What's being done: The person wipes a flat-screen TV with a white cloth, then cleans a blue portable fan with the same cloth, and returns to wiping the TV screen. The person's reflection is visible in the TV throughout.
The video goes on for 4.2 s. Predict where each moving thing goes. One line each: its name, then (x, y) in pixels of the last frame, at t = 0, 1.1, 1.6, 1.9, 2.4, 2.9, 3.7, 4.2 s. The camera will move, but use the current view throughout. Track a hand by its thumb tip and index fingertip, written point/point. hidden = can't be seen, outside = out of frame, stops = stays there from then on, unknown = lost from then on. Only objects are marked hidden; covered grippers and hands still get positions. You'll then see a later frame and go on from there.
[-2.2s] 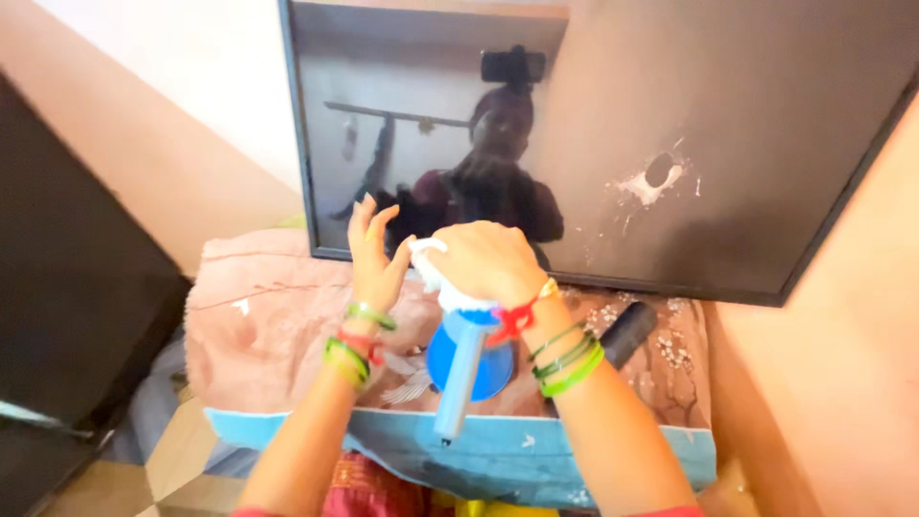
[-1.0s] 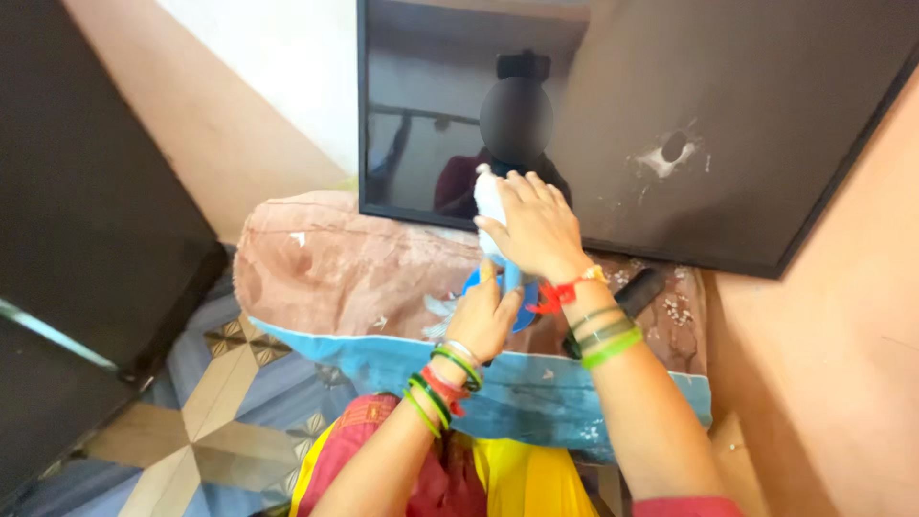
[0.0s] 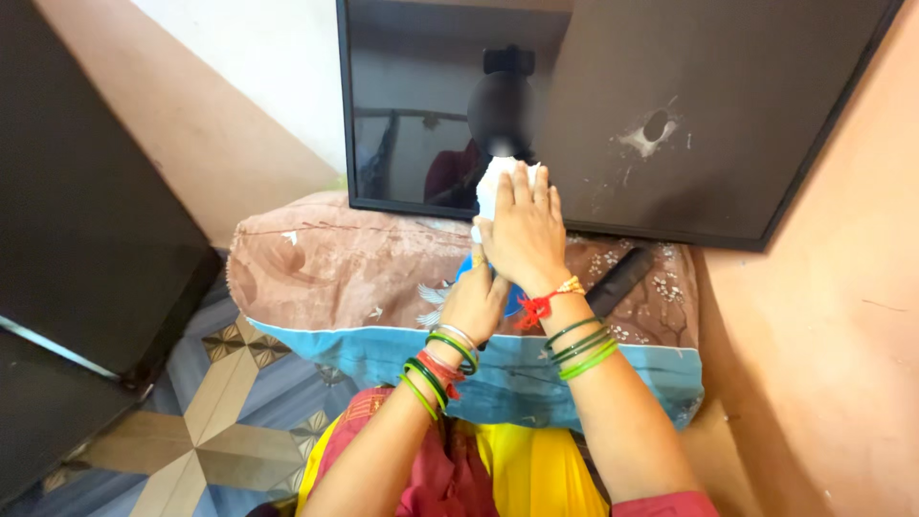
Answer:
white cloth: (497, 187) (477, 191) (493, 178) (467, 189) (495, 187) (471, 194) (470, 193) (486, 174)
blue and grey handheld megaphone: (488, 280) (489, 259) (490, 267) (491, 257) (494, 247) (491, 246) (490, 245) (483, 266)
right hand: (480, 218)/(506, 169) (474, 190)/(493, 183) (480, 195)/(497, 163) (474, 196)/(465, 187) (496, 174)/(507, 160) (465, 174)/(473, 178) (460, 166)/(474, 179) (464, 211)/(490, 162)

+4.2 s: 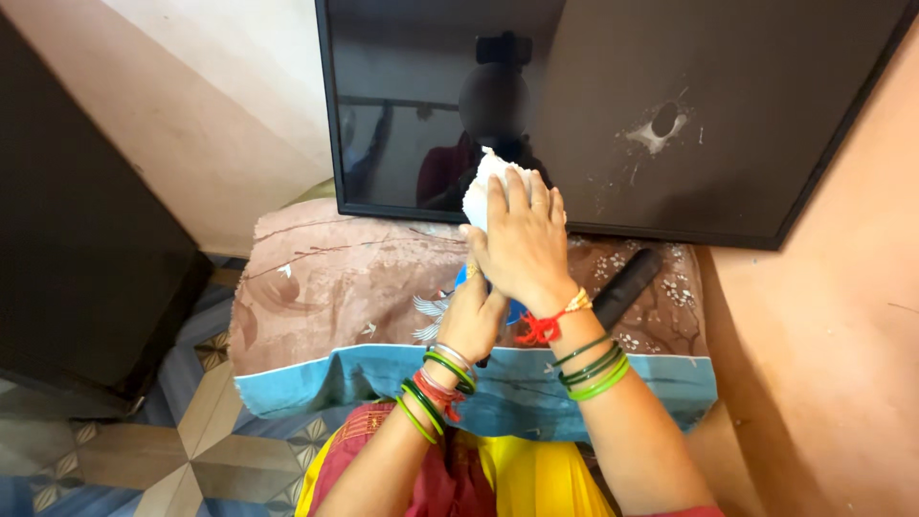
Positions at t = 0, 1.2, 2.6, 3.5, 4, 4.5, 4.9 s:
white cloth: (490, 190) (401, 271) (500, 253) (479, 303) (492, 235) (481, 299) (503, 250)
blue and grey handheld megaphone: (488, 287) (447, 278) (483, 305) (496, 290) (483, 303) (498, 282) (485, 295)
left hand: (506, 282)/(484, 252) (428, 346)/(418, 318) (453, 339)/(457, 292) (446, 338)/(445, 302) (444, 338)/(445, 301) (453, 331)/(452, 298) (447, 337)/(450, 299)
right hand: (466, 231)/(494, 177) (399, 316)/(396, 263) (495, 260)/(488, 225) (467, 314)/(476, 266) (473, 246)/(486, 193) (458, 324)/(497, 269) (489, 246)/(540, 207)

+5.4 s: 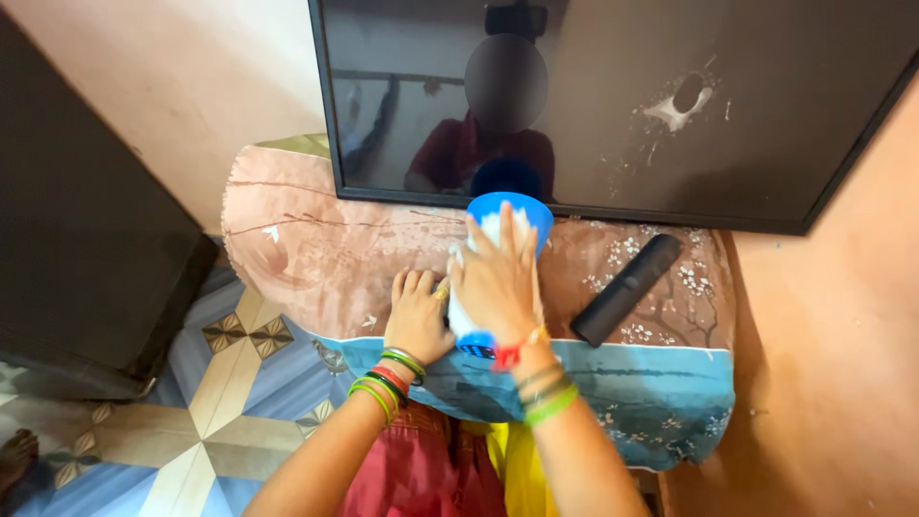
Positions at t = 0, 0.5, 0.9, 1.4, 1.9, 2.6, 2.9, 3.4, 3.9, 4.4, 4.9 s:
white cloth: (481, 266) (475, 291) (488, 232) (485, 273) (490, 235) (487, 246) (484, 254) (485, 269) (504, 234) (496, 266) (491, 289)
blue and grey handheld megaphone: (497, 270) (496, 263) (487, 288) (500, 260) (487, 263) (490, 269) (491, 256) (497, 258) (489, 274) (492, 255) (494, 255)
right hand: (454, 264)/(458, 246) (471, 295)/(473, 265) (473, 249)/(473, 206) (467, 297)/(485, 253) (476, 253)/(507, 202) (467, 261)/(485, 202) (449, 293)/(456, 276) (462, 294)/(468, 248) (492, 219)/(544, 192) (444, 292)/(453, 263) (447, 310)/(461, 272)

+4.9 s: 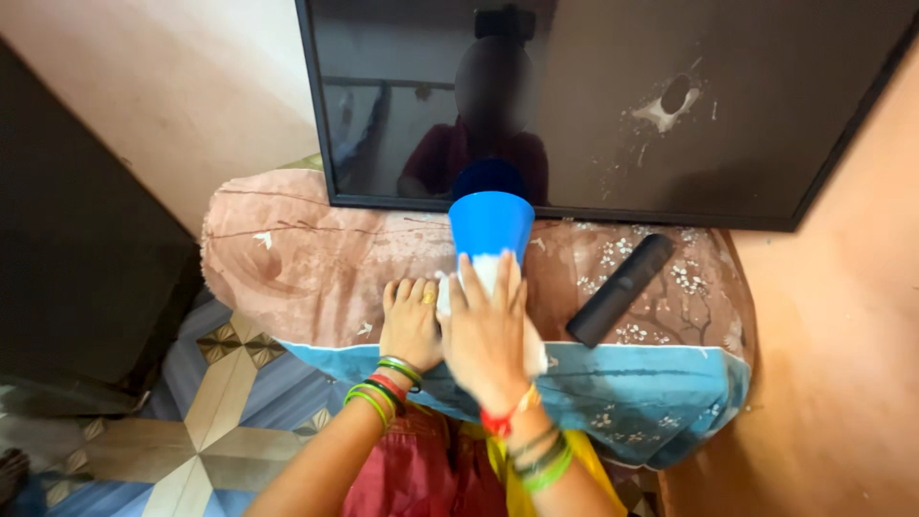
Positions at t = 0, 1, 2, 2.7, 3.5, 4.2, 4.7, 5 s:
white cloth: (485, 294) (490, 254) (488, 221) (521, 261) (477, 231) (483, 228) (484, 247) (501, 243)
blue and grey handheld megaphone: (488, 258) (484, 262) (479, 280) (491, 284) (483, 288) (480, 291) (483, 283) (485, 276)
right hand: (441, 316)/(455, 277) (430, 282)/(444, 266) (457, 237)/(518, 177) (494, 241)/(545, 209) (452, 248)/(454, 207) (466, 241)/(451, 210) (474, 256)/(462, 225) (494, 243)/(521, 202)

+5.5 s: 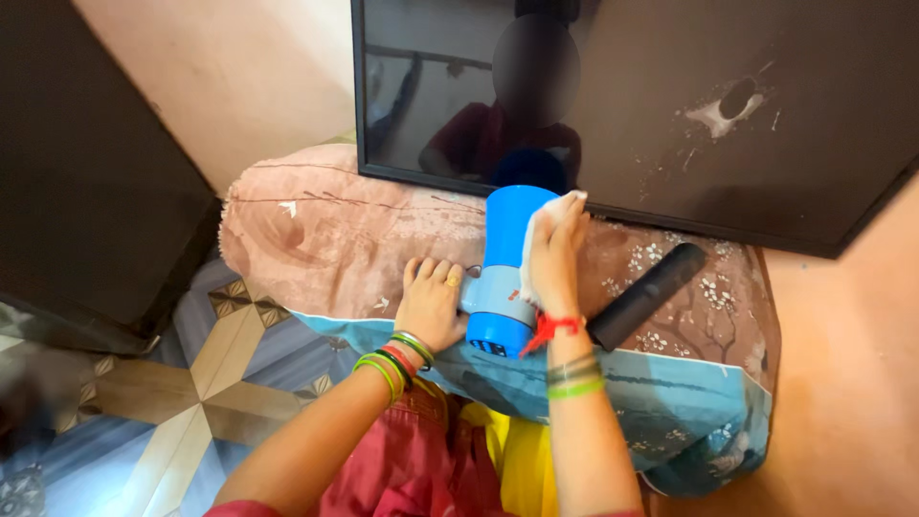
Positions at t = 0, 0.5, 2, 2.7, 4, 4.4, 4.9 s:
white cloth: (540, 237) (511, 287) (509, 263) (505, 285) (511, 277) (537, 208) (504, 269)
blue and grey handheld megaphone: (510, 273) (520, 256) (508, 269) (519, 257) (515, 259) (509, 283) (510, 248)
right hand: (543, 214)/(583, 194) (477, 305)/(494, 254) (500, 293)/(496, 250) (490, 324)/(474, 309) (492, 312)/(472, 291) (482, 249)/(487, 243) (461, 287)/(486, 230)

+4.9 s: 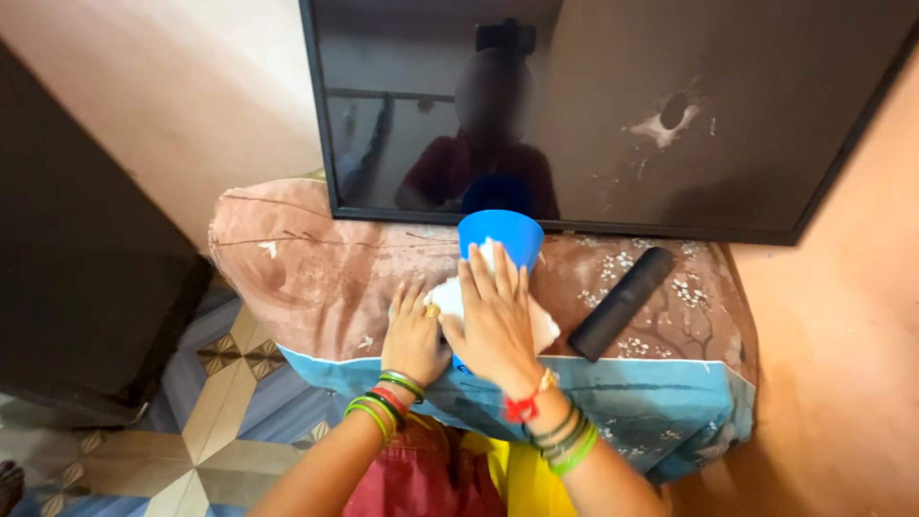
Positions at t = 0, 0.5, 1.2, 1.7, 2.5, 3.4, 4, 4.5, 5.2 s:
white cloth: (488, 299) (546, 268) (531, 269) (480, 255) (523, 236) (477, 251) (524, 235) (466, 270) (517, 243)
blue and grey handheld megaphone: (494, 276) (504, 298) (458, 267) (465, 265) (462, 277) (481, 275) (463, 275) (478, 274) (461, 272)
left hand: (449, 329)/(438, 299) (462, 336)/(453, 299) (462, 314)/(429, 307) (459, 313)/(430, 320) (465, 315)/(435, 319) (466, 315)/(436, 316) (464, 314)/(437, 319) (462, 321)/(439, 316) (466, 313)/(435, 314)
right hand: (448, 321)/(467, 262) (548, 268)/(547, 244) (508, 266)/(541, 224) (439, 253)/(445, 237) (468, 227)/(484, 236) (423, 245)/(439, 256) (486, 223)/(502, 236) (445, 284)/(450, 242) (515, 252)/(528, 219)

